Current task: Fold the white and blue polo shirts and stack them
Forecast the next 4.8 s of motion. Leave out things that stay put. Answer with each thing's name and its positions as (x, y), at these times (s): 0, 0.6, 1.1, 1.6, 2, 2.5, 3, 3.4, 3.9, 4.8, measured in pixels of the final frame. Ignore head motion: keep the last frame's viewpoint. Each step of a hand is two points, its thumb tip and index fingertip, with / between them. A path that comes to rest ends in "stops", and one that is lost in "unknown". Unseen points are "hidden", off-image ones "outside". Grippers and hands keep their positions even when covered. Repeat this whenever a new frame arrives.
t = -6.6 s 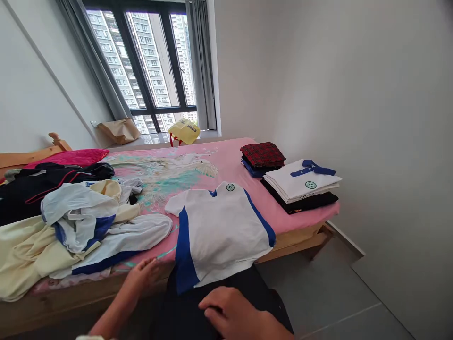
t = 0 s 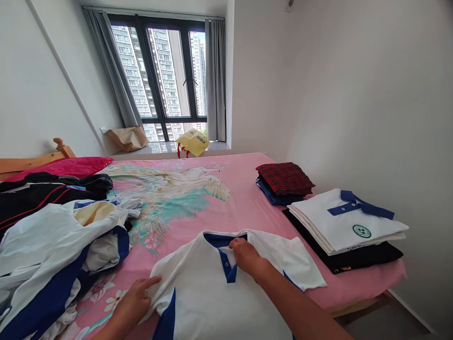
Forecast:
white polo shirt with blue collar and green badge: (226, 304) (233, 294) (232, 273) (227, 262) (228, 271) (235, 285) (247, 288) (237, 300) (231, 296) (230, 265)
left hand: (149, 299)/(162, 279) (217, 240)/(217, 237) (212, 217)/(211, 217) (217, 223)/(217, 220) (213, 222)/(213, 226) (215, 222)/(211, 229) (228, 258)/(228, 251) (213, 230)/(209, 233) (210, 252)/(208, 250) (219, 225)/(220, 227)
right hand: (238, 252)/(230, 251) (232, 229)/(231, 230) (229, 211)/(230, 215) (232, 221)/(230, 218) (242, 216)/(238, 217) (247, 219)/(242, 223) (248, 221)/(244, 225) (240, 224)/(245, 225) (246, 236)/(245, 241) (222, 218)/(228, 225)

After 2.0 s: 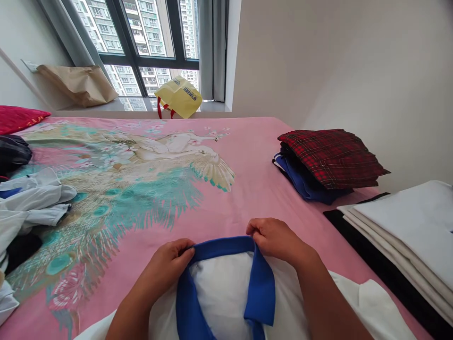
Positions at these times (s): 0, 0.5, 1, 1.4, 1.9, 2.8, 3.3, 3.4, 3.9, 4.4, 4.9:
white polo shirt with blue collar and green badge: (226, 316) outside outside outside outside (229, 300) (228, 299) (229, 300) (229, 299) (229, 302) (228, 305)
left hand: (198, 250)/(199, 255) (204, 251)/(195, 264) outside (198, 261)/(191, 264) outside/(183, 334) (213, 250)/(213, 251) (211, 255)/(219, 255) (211, 255)/(217, 254) (216, 247)/(212, 249) (218, 248)/(208, 251) (215, 253)/(212, 250)
right hand: (260, 234)/(250, 235) (272, 243)/(261, 249) (271, 243)/(262, 249) (256, 253)/(264, 250) (280, 303)/(275, 306) (218, 236)/(231, 250) (234, 250)/(221, 247) (235, 250)/(221, 246) (230, 244)/(224, 246) (233, 248)/(228, 252) (231, 250)/(227, 251)

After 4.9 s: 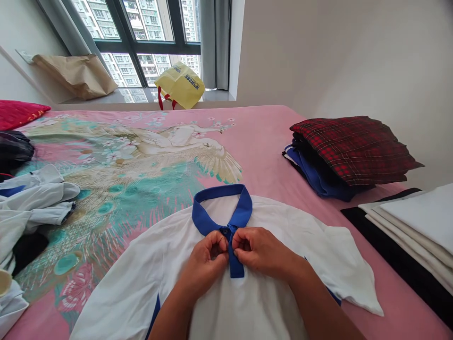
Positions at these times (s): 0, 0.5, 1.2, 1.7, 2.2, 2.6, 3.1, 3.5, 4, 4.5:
left hand: (225, 255)/(222, 252) (227, 250)/(212, 250) (228, 252)/(220, 252) (221, 238)/(224, 233) (218, 239)/(225, 228) (221, 241)/(225, 225) (221, 234)/(222, 235) (221, 235)/(220, 238) (225, 237)/(222, 237) (223, 235)/(210, 240)
right hand: (242, 253)/(238, 254) (238, 254)/(236, 253) (239, 251)/(237, 251) (239, 232)/(232, 231) (238, 234)/(239, 233) (236, 236)/(235, 237) (231, 232)/(231, 234) (233, 232)/(230, 235) (232, 239)/(231, 239) (231, 239)/(230, 240)

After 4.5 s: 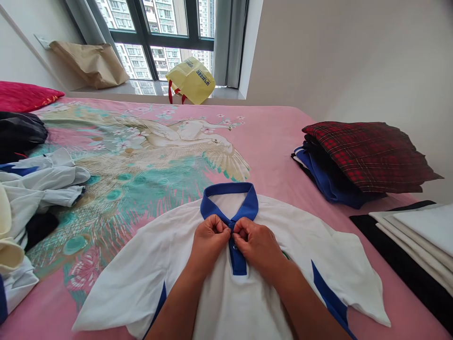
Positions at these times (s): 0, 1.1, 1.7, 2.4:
left hand: (229, 230)/(217, 234) (232, 232)/(219, 229) (230, 231)/(227, 233) (219, 216)/(216, 208)
right hand: (238, 235)/(236, 235) (237, 232)/(239, 238) (243, 225)/(244, 230) (238, 235)/(228, 232)

